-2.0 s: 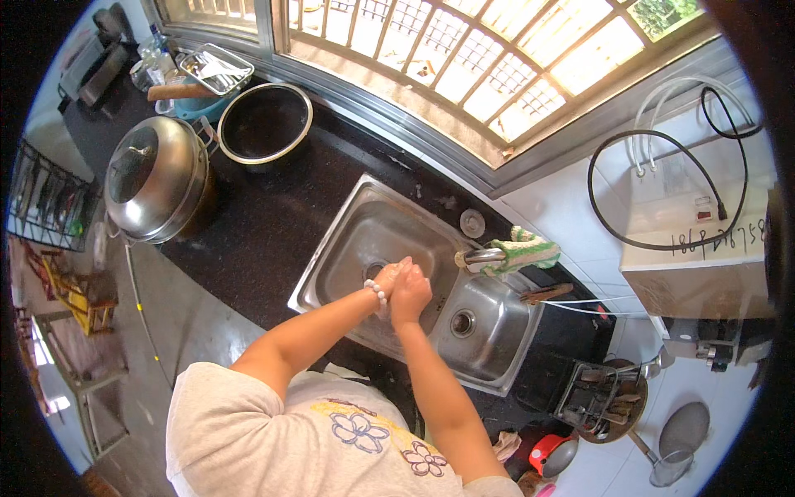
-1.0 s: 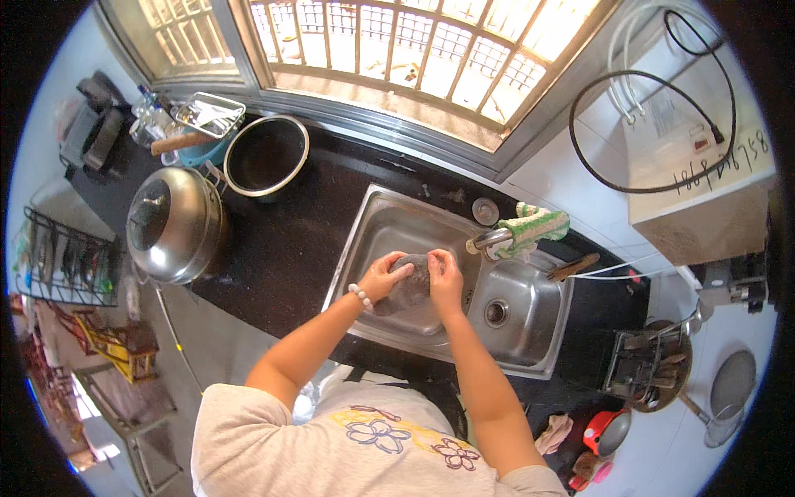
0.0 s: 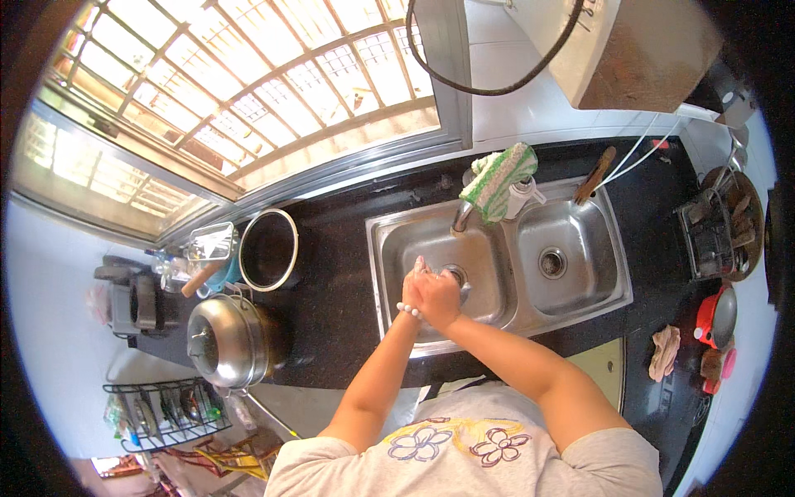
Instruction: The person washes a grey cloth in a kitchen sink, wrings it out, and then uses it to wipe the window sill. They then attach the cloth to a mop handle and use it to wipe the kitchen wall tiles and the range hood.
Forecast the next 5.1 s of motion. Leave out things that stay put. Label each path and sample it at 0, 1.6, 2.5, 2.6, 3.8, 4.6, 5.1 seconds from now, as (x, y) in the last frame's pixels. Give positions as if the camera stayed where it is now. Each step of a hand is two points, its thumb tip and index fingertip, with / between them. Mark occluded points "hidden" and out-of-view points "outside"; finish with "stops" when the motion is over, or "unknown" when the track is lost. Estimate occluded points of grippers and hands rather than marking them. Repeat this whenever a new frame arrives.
grey cloth: (457, 288) (430, 303) (426, 300) (433, 303) (434, 293) (452, 284) (446, 271)
left hand: (425, 269)/(431, 270) (423, 265)/(434, 261) (408, 256)/(421, 262) (414, 254)/(429, 260) (422, 277)/(423, 273) (427, 250)/(450, 256) (422, 266)/(427, 264)
right hand: (417, 275)/(422, 276) (422, 265)/(428, 272) (410, 276)/(422, 276) (419, 266)/(430, 268) (437, 271)/(441, 263) (450, 241)/(455, 245) (463, 252)/(466, 252)

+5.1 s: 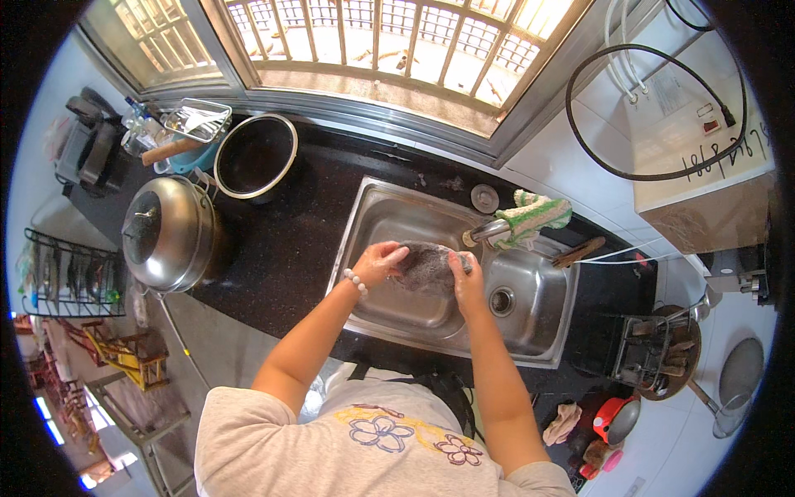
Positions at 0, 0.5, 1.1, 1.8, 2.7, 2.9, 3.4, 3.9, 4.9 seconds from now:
grey cloth: (425, 267) (424, 267) (425, 269) (420, 266) (407, 274) (426, 279) (436, 262) (449, 266) (454, 271)
left hand: (407, 252)/(409, 252) (421, 248)/(415, 254) (418, 245)/(430, 263) (417, 245)/(429, 259) (410, 233)/(422, 248) (426, 238)/(433, 260) (424, 235)/(440, 245) (435, 238)/(459, 248) (441, 241)/(463, 252)
right hand: (450, 258)/(451, 259) (441, 262)/(440, 262) (427, 245)/(432, 258) (426, 250)/(427, 258) (418, 248)/(419, 259) (439, 242)/(437, 255) (529, 254)/(517, 261) (526, 247)/(522, 251) (526, 246)/(524, 250)

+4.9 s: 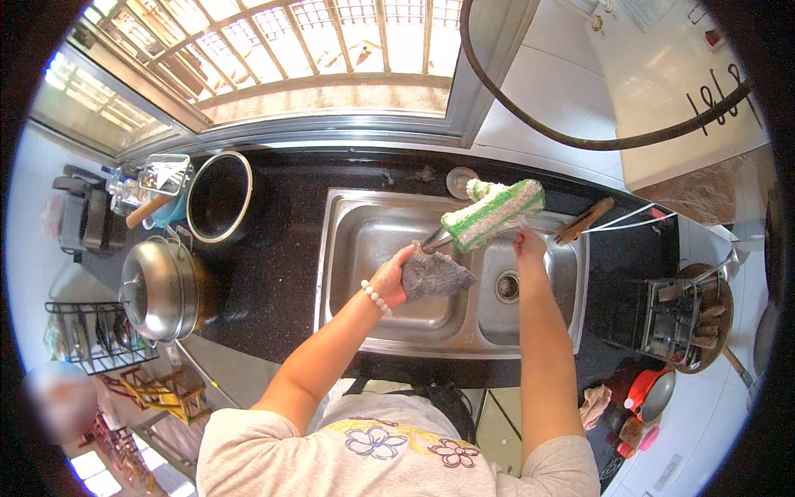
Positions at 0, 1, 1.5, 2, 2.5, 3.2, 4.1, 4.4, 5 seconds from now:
grey cloth: (435, 275) (422, 259) (400, 250) (415, 264) (419, 256) (434, 280) (411, 249) (414, 264) (419, 264)
left hand: (414, 244)/(441, 251) (405, 237)/(430, 233) (388, 239)/(415, 229) (396, 247)/(420, 249) (416, 235)/(434, 247) (433, 248)/(446, 256) (380, 244)/(404, 242) (399, 249)/(405, 237) (422, 250)/(436, 258)
right hand: (524, 224)/(523, 229) (518, 235)/(516, 236) (390, 264)/(404, 234) (425, 239)/(434, 219) (410, 266)/(418, 265) (441, 239)/(443, 244) (437, 246)/(441, 237) (423, 259)/(425, 239) (395, 267)/(416, 258)

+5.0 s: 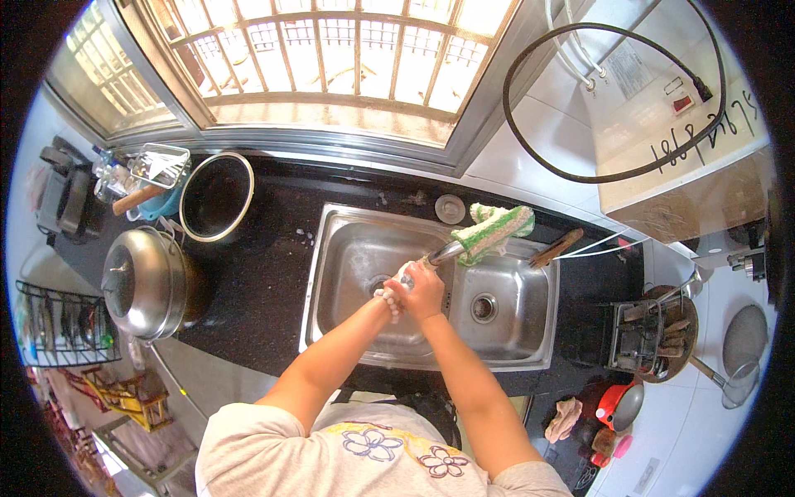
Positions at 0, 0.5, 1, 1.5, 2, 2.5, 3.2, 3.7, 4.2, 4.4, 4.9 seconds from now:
grey cloth: (406, 281) (410, 280) (405, 281) (405, 276) (404, 271) (413, 282) (416, 294) (413, 300) (409, 305) (416, 271) (414, 295)
left hand: (408, 268)/(420, 277) (403, 259)/(417, 271) (399, 258)/(409, 259) (418, 268)/(421, 279) (395, 267)/(392, 252) (404, 264)/(415, 271) (420, 258)/(429, 267) (416, 252)/(425, 263) (419, 259)/(427, 269) (411, 247)/(423, 260) (417, 254)/(425, 257)
right hand: (388, 281)/(407, 274) (422, 248)/(417, 252) (401, 278)/(404, 268) (392, 263)/(408, 267) (422, 269)/(433, 253) (421, 286)/(422, 278) (418, 243)/(421, 258) (406, 251)/(413, 262) (412, 257)/(419, 261) (424, 244)/(430, 255) (417, 253)/(423, 263)

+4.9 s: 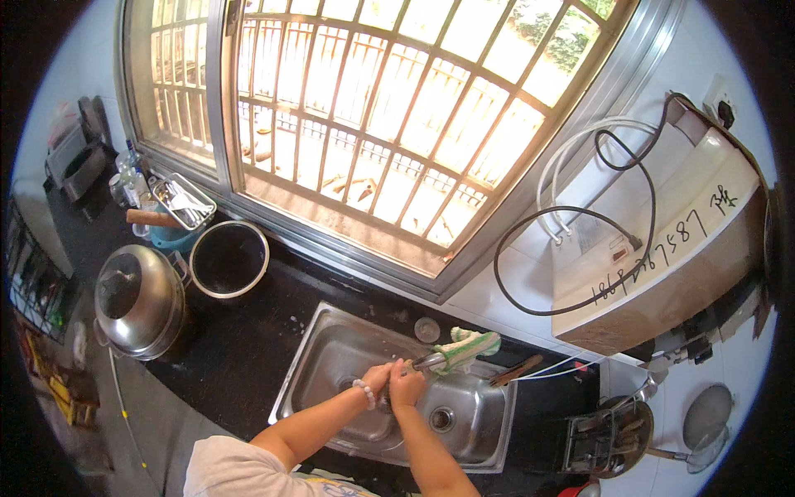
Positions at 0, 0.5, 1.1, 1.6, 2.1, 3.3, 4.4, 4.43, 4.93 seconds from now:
grey cloth: (386, 395) (386, 387) (387, 377) (388, 373) hidden hidden (391, 385) (389, 385) (378, 368)
left hand: (394, 362)/(399, 366) (397, 363)/(405, 370) (382, 361)/(375, 359) (387, 352)/(398, 360) (390, 357)/(400, 367) (396, 355)/(403, 359) (403, 350)/(410, 366) (402, 350)/(409, 366) (374, 360)/(367, 361)
right hand: (396, 360)/(399, 369) (392, 359)/(395, 364) (395, 361)/(405, 357) (376, 370)/(388, 360) (386, 357)/(393, 362) (395, 357)/(401, 359) (394, 364)/(410, 374) (393, 363)/(410, 375) (386, 364)/(398, 360)

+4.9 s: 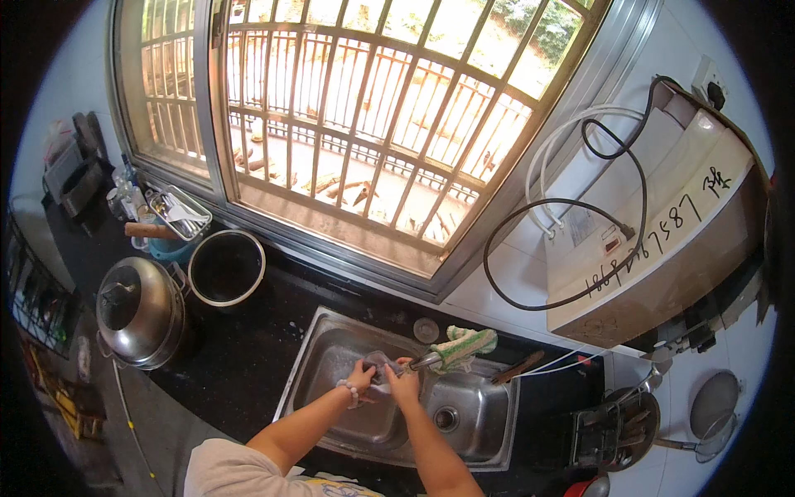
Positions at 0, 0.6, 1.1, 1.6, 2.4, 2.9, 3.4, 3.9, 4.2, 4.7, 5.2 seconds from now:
grey cloth: (379, 370) (397, 374) (389, 378) (381, 381) (386, 374) (387, 374) (388, 373) (401, 376) (398, 376) stops
left hand: (375, 362)/(368, 364) (401, 355)/(408, 364) (394, 358)/(406, 366) (377, 355)/(391, 371) (383, 366)/(389, 369) (393, 376)/(395, 381) (388, 371)/(386, 364) (400, 369)/(402, 368) (396, 366)/(403, 373) (390, 359)/(401, 375) (389, 354)/(398, 362)
right hand: (387, 365)/(398, 362) (391, 367)/(402, 363) (381, 369)/(392, 372) (389, 366)/(396, 364) (384, 361)/(398, 356) (375, 360)/(386, 370) (393, 372)/(398, 360) (392, 367)/(404, 373) (391, 365)/(398, 379) (387, 369)/(397, 361) (383, 365)/(397, 365)

